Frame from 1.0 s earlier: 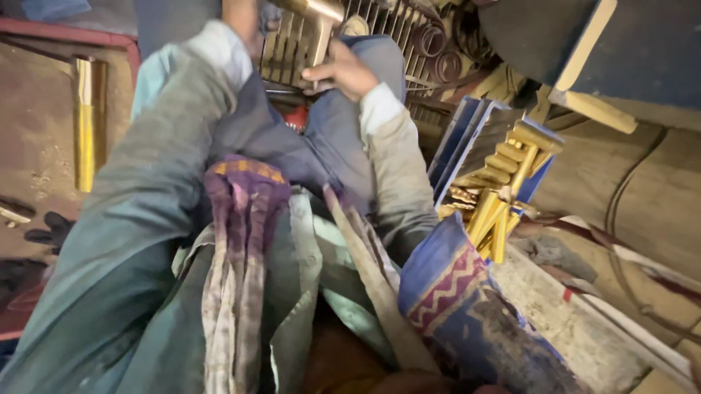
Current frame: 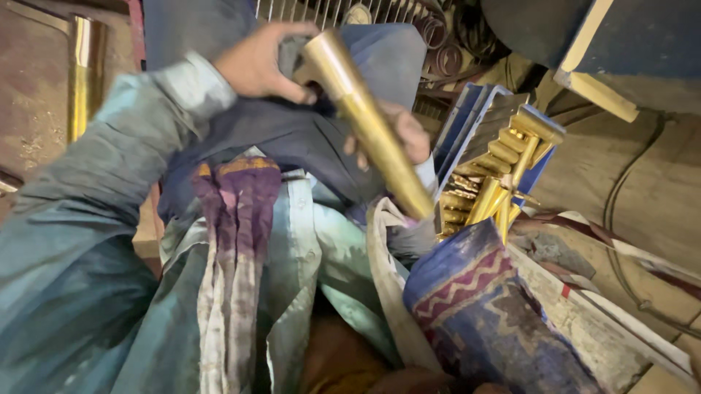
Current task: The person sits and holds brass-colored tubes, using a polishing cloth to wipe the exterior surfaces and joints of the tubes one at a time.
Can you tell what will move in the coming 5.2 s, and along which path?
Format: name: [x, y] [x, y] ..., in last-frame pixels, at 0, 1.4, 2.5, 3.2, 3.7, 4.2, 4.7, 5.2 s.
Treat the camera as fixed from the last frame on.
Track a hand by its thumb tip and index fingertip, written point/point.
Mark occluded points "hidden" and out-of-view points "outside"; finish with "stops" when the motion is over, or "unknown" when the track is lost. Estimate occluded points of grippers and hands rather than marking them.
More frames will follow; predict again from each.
brass tube with flat spout: [367, 123] [403, 13] [375, 14] [367, 6] [360, 0] [403, 16] [365, 3] [398, 7]
small grey polishing cloth: [294, 57] [310, 5] [303, 1] outside outside outside stops
left hand: [307, 101]/[313, 38] outside outside unknown
right hand: [380, 146]/[342, 106] [411, 33]/[417, 4] [382, 0]/outside unknown

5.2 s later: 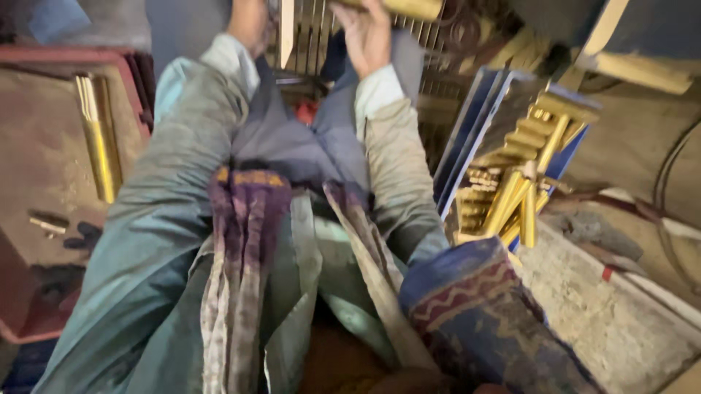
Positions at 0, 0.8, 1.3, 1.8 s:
brass tube with flat spout: [386, 4] [361, 4] [375, 29] [363, 12]
left hand: outside outside [300, 49]/[291, 16] [294, 27]/[293, 15]

